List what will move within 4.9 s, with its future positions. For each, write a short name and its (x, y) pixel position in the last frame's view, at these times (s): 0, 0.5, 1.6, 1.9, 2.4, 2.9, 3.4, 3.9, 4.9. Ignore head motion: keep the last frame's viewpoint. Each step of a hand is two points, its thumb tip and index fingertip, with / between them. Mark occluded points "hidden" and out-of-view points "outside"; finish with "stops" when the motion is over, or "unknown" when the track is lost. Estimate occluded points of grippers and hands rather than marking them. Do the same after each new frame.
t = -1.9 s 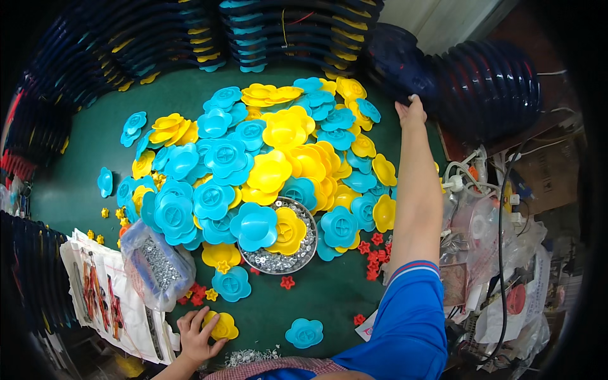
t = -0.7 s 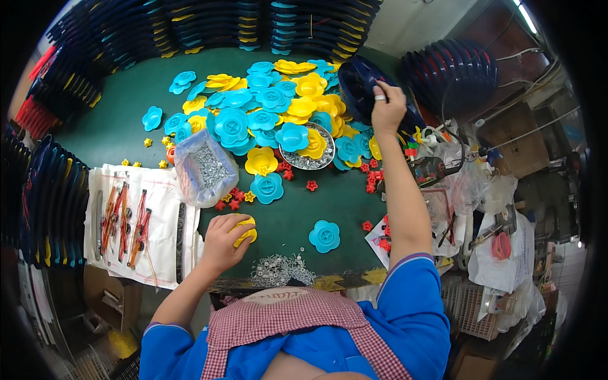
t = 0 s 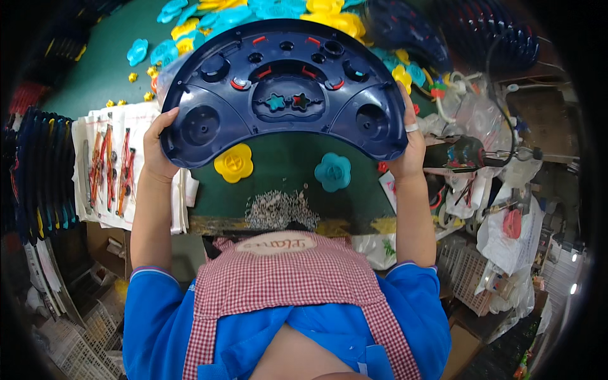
dark blue curved plastic panel: (285, 85) (280, 140) (293, 143) (287, 150) stops
small yellow star button: hidden hidden hidden hidden (247, 139) (288, 166) stops
small red star button: hidden hidden hidden hidden (390, 110) (309, 157) (300, 168) stops
left hand: (171, 110)/(192, 100) (206, 163)/(196, 139) (218, 145)/(213, 134) (152, 97)/(151, 99) (250, 147)/(252, 119) (282, 175)/(286, 163) (286, 171)/(284, 161) (270, 181)/(273, 174) (277, 208)/(274, 200)
right hand: (411, 106)/(398, 86) (349, 172)/(361, 144) (362, 176)/(378, 150) (364, 166)/(381, 139) (391, 111)/(391, 99) (316, 163)/(316, 152) (306, 172)/(306, 163) (289, 223)/(277, 214) (296, 221)/(286, 217)

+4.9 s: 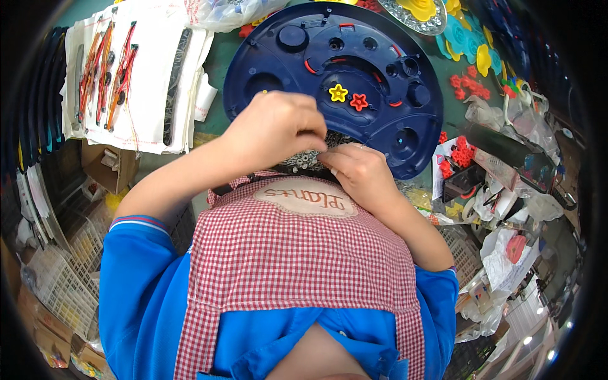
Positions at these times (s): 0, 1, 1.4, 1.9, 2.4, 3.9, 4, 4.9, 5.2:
dark green electric screwdriver: (513, 154) (513, 154) (519, 138) (449, 197) (452, 206) (478, 176) (483, 176) (495, 188) (497, 180)
wire harness with orange circuit board: hidden hidden hidden hidden hidden (121, 76) (123, 80) (237, 44) (267, 79)
left hand: (317, 144)/(315, 134) (336, 88)/(334, 81) (335, 90)/(334, 84) (336, 88)/(335, 82) (336, 164)/(340, 150) (138, 86)/(130, 80) (125, 96)/(118, 96) (251, 4)/outside (335, 91)/(343, 83)
right hand: (331, 165)/(321, 157) (380, 100)/(385, 96) (517, 140)/(521, 125) (422, 208)/(425, 128) (448, 262)/(461, 139) (485, 215)/(484, 104) (487, 210)/(484, 103) (485, 211)/(495, 117) (488, 212)/(499, 114)

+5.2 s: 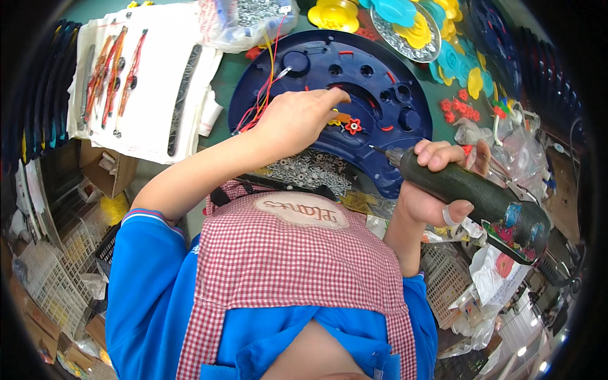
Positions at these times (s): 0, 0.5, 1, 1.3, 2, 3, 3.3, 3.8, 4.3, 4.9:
dark green electric screwdriver: (472, 198) (462, 190) (453, 180) (449, 181) (453, 180) (457, 188) (458, 179) (438, 163) (451, 171) (457, 156)
wire harness with orange circuit board: (271, 100) (296, 101) (295, 103) (296, 104) (297, 96) (301, 91) (319, 101) (321, 105) (325, 107) (324, 109)
left hand: (333, 115)/(341, 107) (353, 131)/(356, 123) (354, 132)/(357, 124) (353, 132)/(356, 125) (335, 140)/(337, 134) (331, 146)/(340, 139) (327, 127)/(331, 116) (323, 117)/(323, 112) (332, 127)/(337, 117) (329, 137)/(333, 113)
right hand: (469, 227)/(483, 138) (450, 210)/(464, 129) (431, 195)/(449, 119) (423, 195)/(442, 108) (450, 233)/(458, 117) (456, 251)/(469, 118) (451, 231)/(463, 108) (399, 179)/(422, 92) (447, 215)/(452, 106) (460, 196)/(461, 80)

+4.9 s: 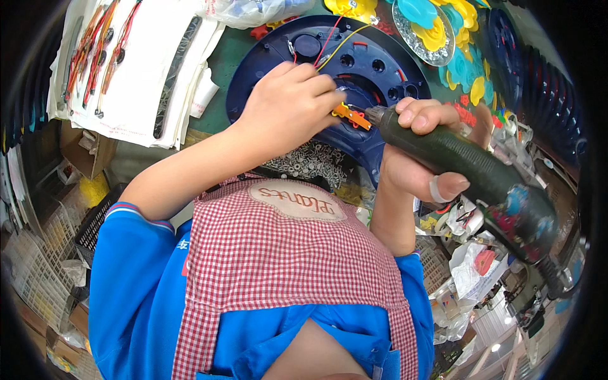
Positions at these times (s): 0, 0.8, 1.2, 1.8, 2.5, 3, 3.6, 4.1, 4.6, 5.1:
dark green electric screwdriver: (467, 171) (461, 141) (457, 131) (450, 112) (404, 137) (394, 121) (348, 106) (434, 124) (462, 164) (461, 179)
wire harness with orange circuit board: (331, 100) (308, 90) stops
left hand: (330, 128)/(337, 104) (306, 74)/(302, 61) outside (288, 20)/(289, 16) (274, 106)/(275, 99) (269, 109)/(269, 92) (261, 110)/(261, 87) outside (299, 71)/(294, 63) (301, 125)/(298, 118)
right hand: (468, 211)/(479, 97) (460, 176)/(461, 60) unknown

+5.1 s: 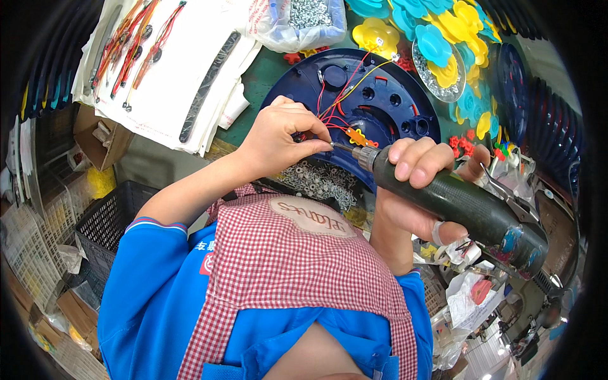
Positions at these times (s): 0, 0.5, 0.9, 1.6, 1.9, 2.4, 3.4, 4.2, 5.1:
dark green electric screwdriver: (461, 204) (464, 203) (459, 202) (463, 212) (469, 206) (466, 246) (466, 247) (467, 228) (518, 160)
wire harness with orange circuit board: (333, 116) (333, 116) (333, 116) (333, 116) (333, 116) (325, 117) (363, 121) (362, 125) (357, 138)
left hand: (322, 148)/(320, 142) (323, 150)/(321, 144) (324, 152)/(324, 145) (329, 136)/(329, 142) (288, 119)/(291, 107) (287, 128)/(291, 113) (326, 99)/(341, 91) (414, 126)/(418, 120) (431, 94)/(436, 86)
right hand: (462, 265)/(493, 141) (468, 261)/(496, 141) (464, 260)/(489, 141) (462, 276)/(503, 160) (471, 264)/(505, 159) (452, 261)/(480, 203) (455, 264)/(482, 202) (456, 233)/(470, 173) (521, 165)/(527, 121)

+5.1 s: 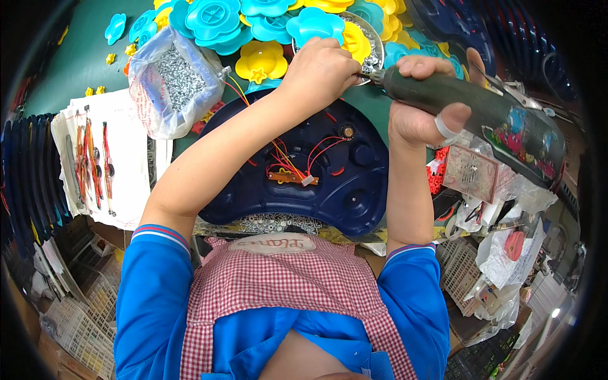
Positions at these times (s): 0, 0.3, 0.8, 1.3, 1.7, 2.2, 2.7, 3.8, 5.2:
dark green electric screwdriver: (475, 114) (468, 177) (467, 178) (463, 187) (455, 171) (468, 181) (464, 190) (452, 199) (460, 183)
wire harness with orange circuit board: (293, 166) (300, 169) (295, 172) (295, 172) (295, 172) (295, 172) (295, 172) (295, 172) (262, 178)
left hand: (352, 81)/(354, 69) (335, 130)/(342, 120) (334, 108)/(342, 93) (325, 57)/(324, 54) (342, 138)/(341, 132) (346, 144)/(344, 137) (339, 158)/(336, 147) (332, 160)/(332, 146) (258, 158)/(257, 150)
right hand: (477, 124)/(472, 51) (473, 229)/(485, 105) (471, 220)/(478, 110) (452, 201)/(463, 111) (431, 177)/(444, 104) (478, 223)/(478, 113) (473, 247)/(477, 122) (452, 251)/(461, 119) (454, 177)/(475, 180)

